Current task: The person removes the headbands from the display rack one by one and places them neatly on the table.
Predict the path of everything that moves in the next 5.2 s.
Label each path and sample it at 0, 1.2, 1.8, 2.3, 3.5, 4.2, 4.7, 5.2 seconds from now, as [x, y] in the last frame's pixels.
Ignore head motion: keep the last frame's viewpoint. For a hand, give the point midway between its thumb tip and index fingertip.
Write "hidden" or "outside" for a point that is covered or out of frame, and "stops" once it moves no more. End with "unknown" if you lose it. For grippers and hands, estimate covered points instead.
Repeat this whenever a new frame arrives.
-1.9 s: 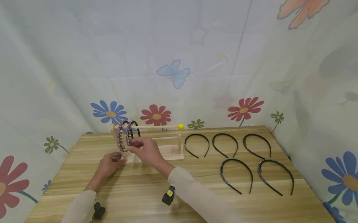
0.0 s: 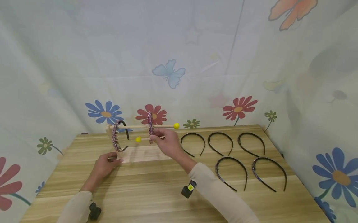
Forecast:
black headband with purple rhinestones: [150, 126] [164, 121] [173, 117] [180, 117] [190, 134] [195, 148] [199, 159] [201, 166]
right hand: [147, 134] [159, 127] [167, 123] [173, 123] [181, 134] [184, 146] [188, 154] [189, 159]

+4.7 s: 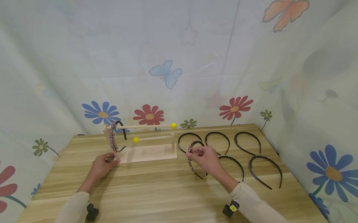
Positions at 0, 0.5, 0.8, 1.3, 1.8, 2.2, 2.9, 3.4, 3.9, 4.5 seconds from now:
black headband with purple rhinestones: [195, 158] [198, 165] [197, 168] [196, 169] [195, 170] stops
right hand: [184, 153] [186, 159] [185, 161] [183, 161] [180, 164] [179, 165] [178, 167] [177, 158] [165, 146] [134, 141]

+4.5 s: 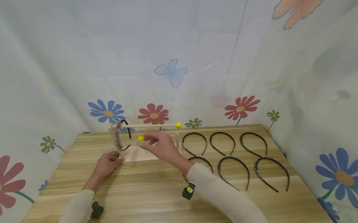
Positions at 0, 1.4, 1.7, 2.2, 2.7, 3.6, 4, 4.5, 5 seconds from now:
black headband with pink rhinestones: [120, 134] [121, 133] [121, 133] [125, 132] [130, 129] [146, 127] [154, 126] [158, 124] [162, 121]
right hand: [139, 140] [117, 143] [116, 145] [119, 144] [125, 141] [143, 138] [150, 136] [155, 135] [158, 131]

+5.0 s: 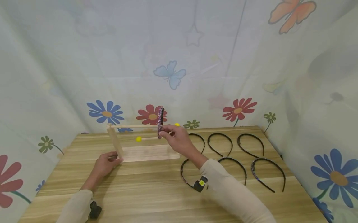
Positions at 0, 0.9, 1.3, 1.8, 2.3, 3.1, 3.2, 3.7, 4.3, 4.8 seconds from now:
black headband with pink rhinestones: [161, 122] [174, 116] [180, 116] [182, 120] [181, 129] [170, 149] [169, 151] [167, 162] [165, 170] [161, 172]
right hand: [157, 132] [169, 125] [174, 125] [176, 129] [174, 137] [161, 152] [160, 153] [157, 161] [155, 166] [149, 167]

